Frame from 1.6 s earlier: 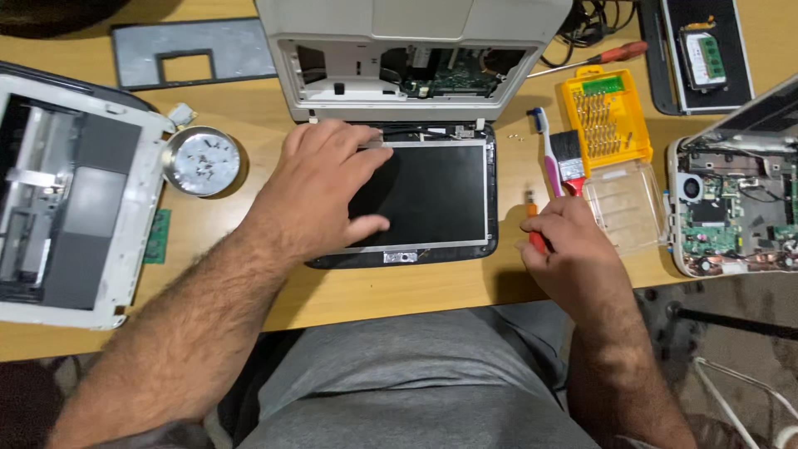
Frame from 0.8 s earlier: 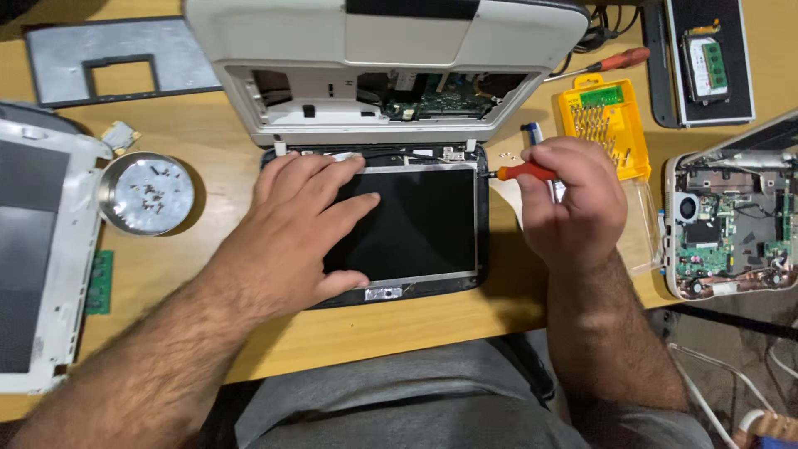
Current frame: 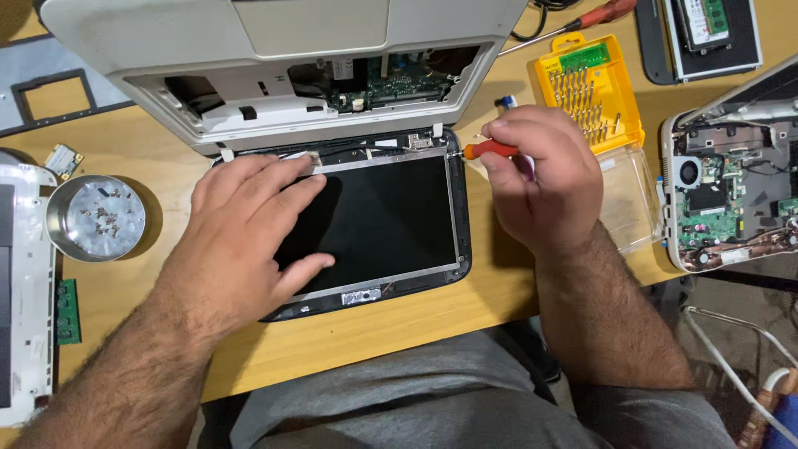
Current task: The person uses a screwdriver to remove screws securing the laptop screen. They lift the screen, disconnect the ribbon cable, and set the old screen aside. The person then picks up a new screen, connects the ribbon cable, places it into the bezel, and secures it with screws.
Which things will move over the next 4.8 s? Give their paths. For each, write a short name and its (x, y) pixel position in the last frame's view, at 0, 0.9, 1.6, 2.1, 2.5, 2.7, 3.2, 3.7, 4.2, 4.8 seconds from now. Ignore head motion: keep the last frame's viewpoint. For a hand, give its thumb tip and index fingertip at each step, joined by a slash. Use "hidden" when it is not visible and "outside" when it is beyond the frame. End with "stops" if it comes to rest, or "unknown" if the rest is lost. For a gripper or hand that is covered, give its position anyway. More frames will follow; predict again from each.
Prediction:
red and orange precision screwdriver: (489, 150) (502, 148) (508, 143) (505, 144) (499, 151) (496, 157) (483, 157) (485, 152) (488, 148) (492, 144)
left hand: (329, 264)/(320, 180) (455, 394)/(479, 365) (390, 278)/(395, 209) stops
right hand: (488, 148)/(493, 130) (504, 145)/(513, 126) (512, 140)/(518, 119) (515, 137)/(520, 119) (505, 144)/(509, 131) (482, 158)/(515, 145) (477, 163)/(487, 142) (514, 158)/(496, 144) (522, 155)/(497, 129) (495, 144)/(498, 131)

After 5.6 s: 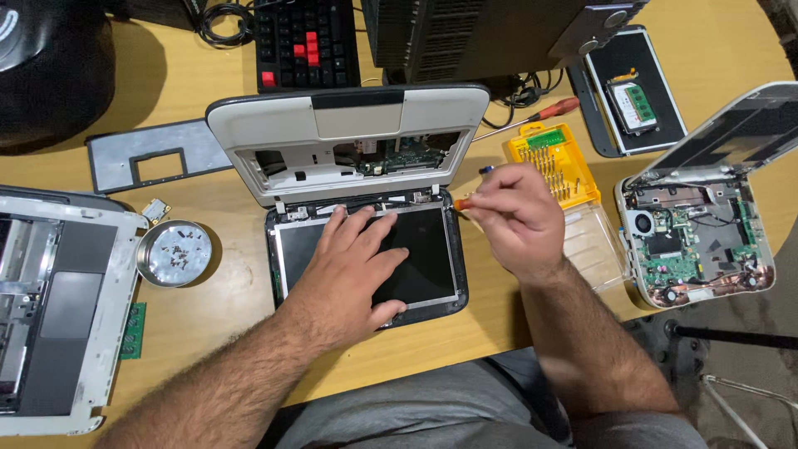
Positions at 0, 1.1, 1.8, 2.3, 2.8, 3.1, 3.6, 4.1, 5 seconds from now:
red and orange precision screwdriver: (468, 203) (473, 200) (472, 196) (473, 199) (472, 200) (476, 197) (475, 197) (478, 198) (451, 248)
left hand: (400, 306)/(402, 254) (401, 307)/(401, 256) (401, 305)/(401, 255) (402, 305)/(401, 256) (401, 304)/(402, 254) (402, 305)/(402, 254) (402, 304)/(401, 254) (402, 303)/(401, 254) (404, 264)/(402, 262)
right hand: (468, 206)/(471, 197) (481, 197)/(470, 184) (477, 194)/(478, 179) (478, 199)/(471, 183) (482, 201)/(473, 184) (476, 199)/(477, 178) (483, 196)/(478, 179) (475, 201)/(487, 184) (462, 255)/(477, 241)

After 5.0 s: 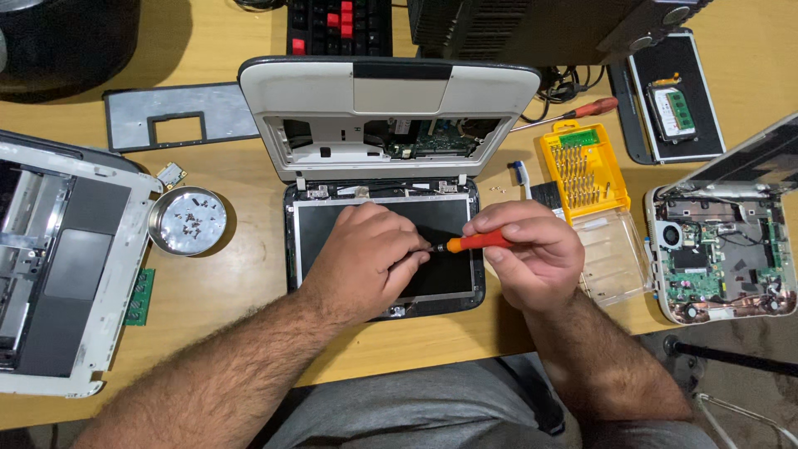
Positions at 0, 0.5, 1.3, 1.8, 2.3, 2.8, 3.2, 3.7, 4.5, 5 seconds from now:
red and orange precision screwdriver: (479, 241) hidden hidden hidden hidden (562, 210) (560, 198) (635, 241) (581, 272) (528, 223)
left hand: (424, 253)/(422, 251) (439, 270)/(437, 274) (443, 278)/(443, 279) (437, 276)/(437, 285) (435, 274)/(435, 282) (434, 284)/(437, 281) (429, 275)/(426, 272) (395, 239)/(400, 232) (407, 257)/(410, 247) (407, 261)/(406, 247)
right hand: (490, 249)/(509, 236) (456, 278)/(455, 273) (444, 275)/(434, 276) (442, 274)/(436, 280) (443, 275)/(436, 278) (533, 206)/(530, 201) (536, 191)/(535, 191) (610, 223)/(609, 225) (561, 262)/(560, 263) (519, 221)/(519, 225)

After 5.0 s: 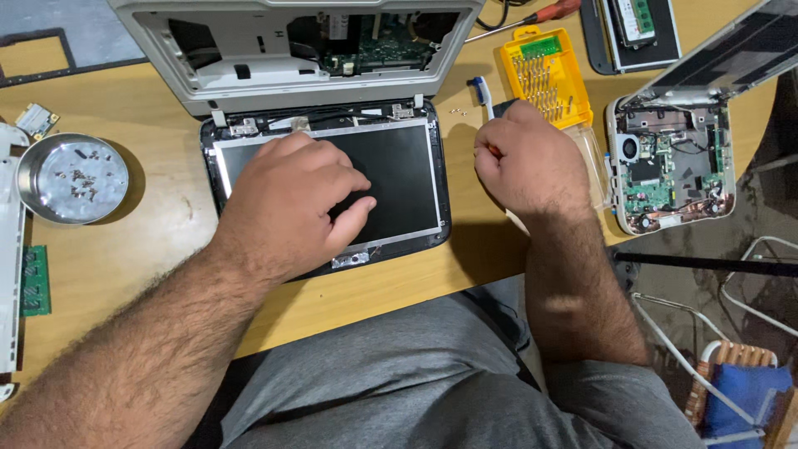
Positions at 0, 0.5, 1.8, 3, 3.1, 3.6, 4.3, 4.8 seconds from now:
red and orange precision screwdriver: (495, 150) (541, 133) (486, 227) (484, 225) (481, 229) (487, 224) (487, 233) (496, 239)
left hand: (367, 204)/(365, 188) (365, 201)/(361, 184) (371, 258)/(375, 170) (371, 258)/(375, 170) (372, 257)/(377, 170) (373, 256)/(379, 170) (473, 232)/(492, 221) (485, 245)/(475, 224)
right hand: (485, 148)/(485, 152) (523, 138)/(516, 105) (482, 222)/(492, 212) (511, 229)/(498, 219) (475, 240)/(493, 228) (508, 226)/(514, 215) (512, 254)/(496, 227) (501, 257)/(488, 220)

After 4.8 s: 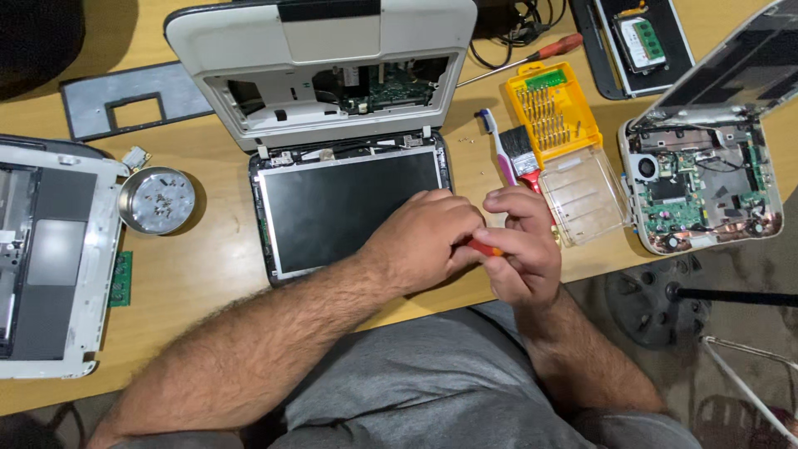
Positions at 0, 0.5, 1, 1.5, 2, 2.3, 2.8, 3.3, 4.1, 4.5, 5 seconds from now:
red and orange precision screwdriver: (484, 247) (478, 237) (481, 238) (497, 236) (522, 254) hidden hidden hidden (507, 182) (527, 166) (315, 188)
left hand: (486, 259)/(476, 239) (471, 242)/(470, 233) (432, 244)/(427, 220) (447, 251)/(445, 233) (459, 254)/(453, 253) (458, 259)/(454, 260) (458, 256)/(452, 259) (458, 256)/(452, 259) (299, 186)/(298, 187) (279, 181)/(276, 177) (240, 199)/(249, 182)
right hand: (488, 263)/(477, 231) (494, 243)/(483, 235) (470, 240)/(487, 228) (502, 242)/(529, 233) (505, 248)/(530, 251) (455, 255)/(450, 251) (452, 247)/(448, 250) (458, 250)/(447, 252) (493, 184)/(493, 181) (513, 170)/(505, 156) (308, 209)/(286, 165)

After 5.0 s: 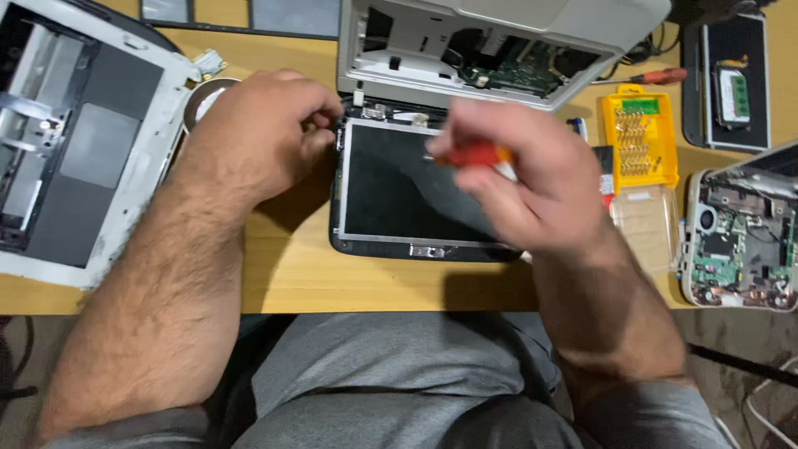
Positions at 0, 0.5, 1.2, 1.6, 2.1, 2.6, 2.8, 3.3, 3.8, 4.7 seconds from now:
red and orange precision screwdriver: (474, 155) (369, 108) (362, 110) (358, 109) (340, 105) (351, 98) (355, 101) (348, 99) (351, 93) (355, 82)
left hand: (326, 139)/(337, 123) (331, 141)/(325, 132) (326, 140)/(328, 130) (330, 143)/(327, 125) (331, 143)/(330, 131) (341, 122)/(355, 102) (340, 121)/(333, 107) (348, 120)/(335, 89) (356, 125)/(322, 113) (356, 126)/(342, 111)
right hand: (459, 176)/(447, 119) (354, 122)/(358, 86) (349, 117)/(351, 90) (347, 117)/(338, 92) (343, 106)/(319, 74) (370, 85)/(338, 78) (366, 99)/(336, 82) (347, 104)/(326, 81) (334, 123)/(329, 101) (347, 128)/(335, 94)

